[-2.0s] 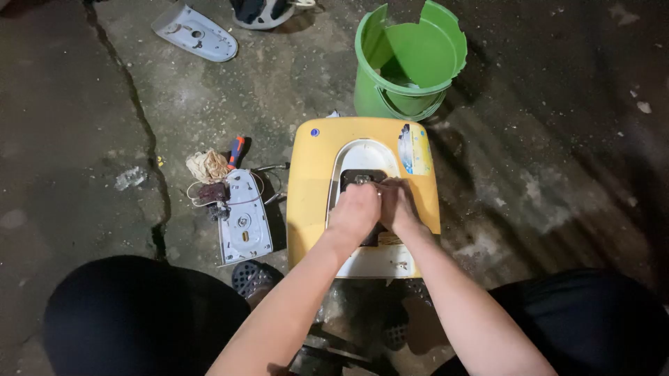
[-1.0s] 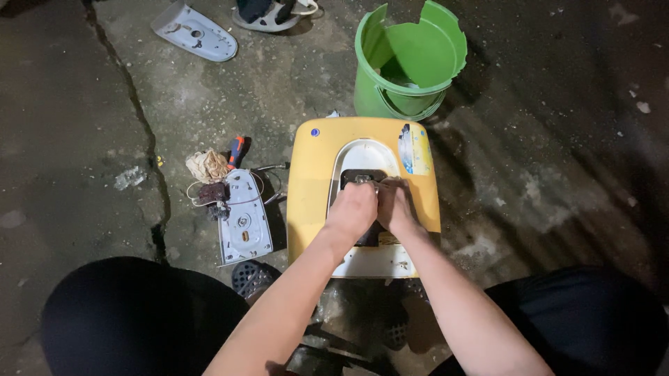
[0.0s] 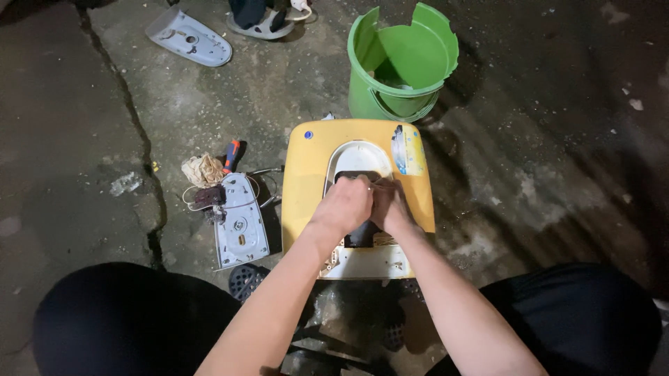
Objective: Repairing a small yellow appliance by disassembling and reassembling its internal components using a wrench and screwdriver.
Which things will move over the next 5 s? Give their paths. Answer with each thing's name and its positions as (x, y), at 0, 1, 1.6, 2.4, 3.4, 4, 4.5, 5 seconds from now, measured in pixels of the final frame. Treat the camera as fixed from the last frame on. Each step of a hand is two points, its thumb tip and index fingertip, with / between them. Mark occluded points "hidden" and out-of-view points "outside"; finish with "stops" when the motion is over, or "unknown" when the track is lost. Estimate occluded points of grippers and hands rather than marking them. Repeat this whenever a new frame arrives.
small silver wrench: (370, 188) hidden (374, 188) hidden hidden (373, 188) (287, 156) (326, 171)
left hand: (366, 195)/(361, 196) (361, 198)/(362, 197) (365, 196)/(364, 198) (370, 196)/(361, 197) (363, 196)/(360, 199) (361, 197)/(362, 197) (260, 161)/(269, 162) (319, 164)/(321, 168)
right hand: (363, 200)/(367, 200) (367, 195)/(370, 205) (372, 202)/(372, 202) (364, 202)/(369, 204) (362, 202)/(366, 203) (363, 199)/(368, 200) (353, 220)/(358, 199) (351, 218)/(359, 194)

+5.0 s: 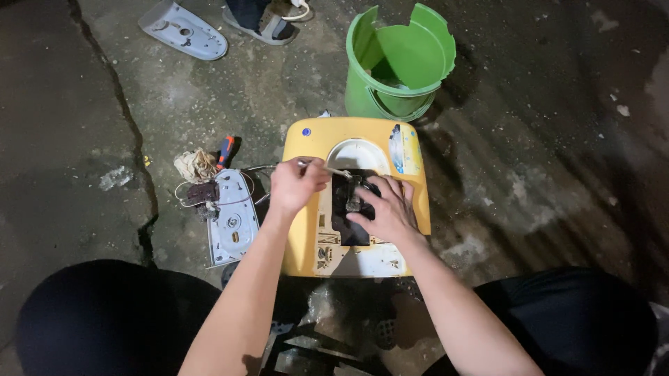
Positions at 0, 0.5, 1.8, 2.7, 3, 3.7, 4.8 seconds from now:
small silver wrench: (325, 168) (315, 169) (366, 190) hidden hidden hidden hidden
left hand: (319, 160)/(320, 164) (307, 161)/(309, 168) (369, 195)/(361, 197) (361, 198)/(362, 192) (364, 203)/(365, 199) (364, 203)/(361, 194) (363, 201)/(360, 197)
right hand: (349, 215)/(356, 192) (353, 213)/(362, 183) (362, 199)/(364, 193) (365, 192)/(373, 206) (366, 194)/(372, 203) (363, 193)/(366, 196) (362, 200)/(364, 196)

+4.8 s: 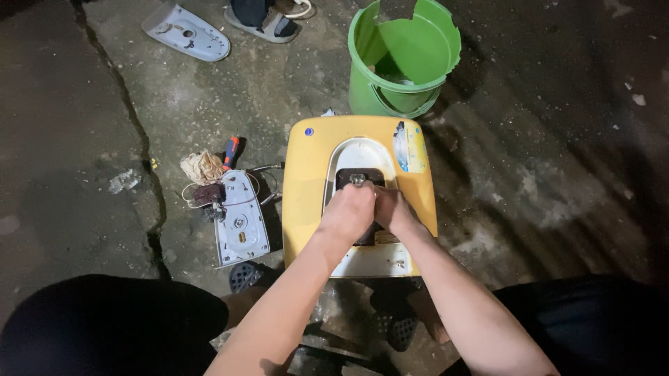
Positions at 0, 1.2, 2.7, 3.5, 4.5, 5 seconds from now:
small silver wrench: hidden hidden hidden (284, 149) (347, 187) (368, 187)
left hand: (367, 201)/(364, 197) (360, 200)/(364, 196) (360, 196)/(362, 199) (267, 148)/(277, 151) (357, 192)/(351, 193) (361, 195)/(359, 196)
right hand: (366, 199)/(369, 196) (358, 201)/(371, 195) (365, 208)/(365, 206) (353, 193)/(359, 192) (360, 202)/(362, 185) (365, 193)/(364, 194)

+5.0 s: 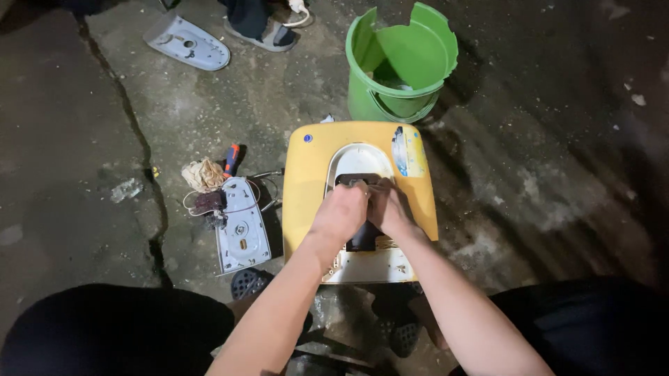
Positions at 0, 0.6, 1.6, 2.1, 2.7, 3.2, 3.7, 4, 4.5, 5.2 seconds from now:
small silver wrench: (367, 191) (371, 191) (373, 188) (293, 145) (330, 187) hidden hidden hidden hidden hidden
left hand: (360, 200)/(358, 200) (365, 197)/(358, 199) (359, 201)/(359, 201) (283, 142)/(286, 142) (325, 182)/(326, 183) (361, 201)/(360, 205) (356, 194)/(357, 198) (362, 198)/(363, 200) (360, 192)/(360, 195) (365, 200)/(365, 201)
right hand: (364, 197)/(364, 198) (361, 198)/(363, 198) (364, 197)/(367, 203) (353, 218)/(359, 197) (360, 204)/(362, 189) (361, 202)/(361, 199) (360, 201)/(364, 197) (360, 199)/(364, 196) (363, 198)/(366, 198) (365, 191)/(369, 196)

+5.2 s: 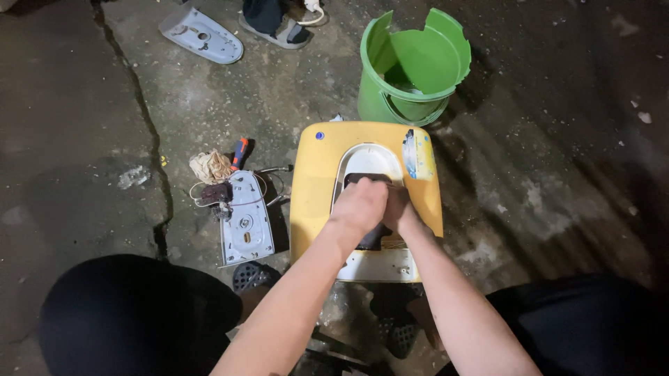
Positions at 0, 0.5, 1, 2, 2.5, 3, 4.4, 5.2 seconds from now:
small silver wrench: hidden hidden hidden (324, 155) (296, 171) (308, 181) (338, 189) (384, 183)
left hand: (374, 199)/(374, 200) (372, 199)/(371, 200) (372, 196)/(369, 198) (319, 151)/(317, 152) (277, 181)/(285, 176) (288, 186)/(295, 181) (333, 188)/(335, 190) (382, 191)/(374, 191)
right hand: (372, 191)/(376, 196) (371, 196)/(376, 202) (369, 197)/(375, 202) (361, 208)/(365, 194) (380, 198)/(395, 167) (375, 196)/(406, 159) (366, 215)/(371, 201) (371, 203)/(377, 204)

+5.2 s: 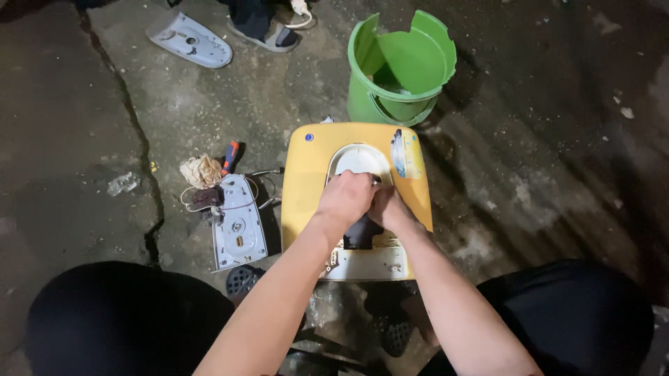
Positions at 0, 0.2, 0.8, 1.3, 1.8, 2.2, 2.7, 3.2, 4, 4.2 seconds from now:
small silver wrench: (374, 183) (378, 187) (374, 189) (372, 190) (372, 186) (371, 185) (370, 183) (359, 177) (341, 167) (271, 185)
left hand: (372, 190)/(364, 191) (372, 191)/(366, 192) (373, 191)/(367, 193) (368, 196)/(365, 200) (370, 191)/(361, 195) (361, 194)/(358, 195) (369, 188)/(359, 192) (367, 191)/(362, 196) (339, 160)/(330, 175) (249, 159)/(266, 167)
right hand: (363, 203)/(369, 204) (364, 201)/(369, 204) (366, 199)/(371, 204) (366, 197)/(370, 205) (363, 200)/(367, 203) (362, 197)/(365, 200) (365, 200)/(364, 199) (359, 200)/(362, 199) (366, 191)/(377, 161) (393, 204)/(425, 180)

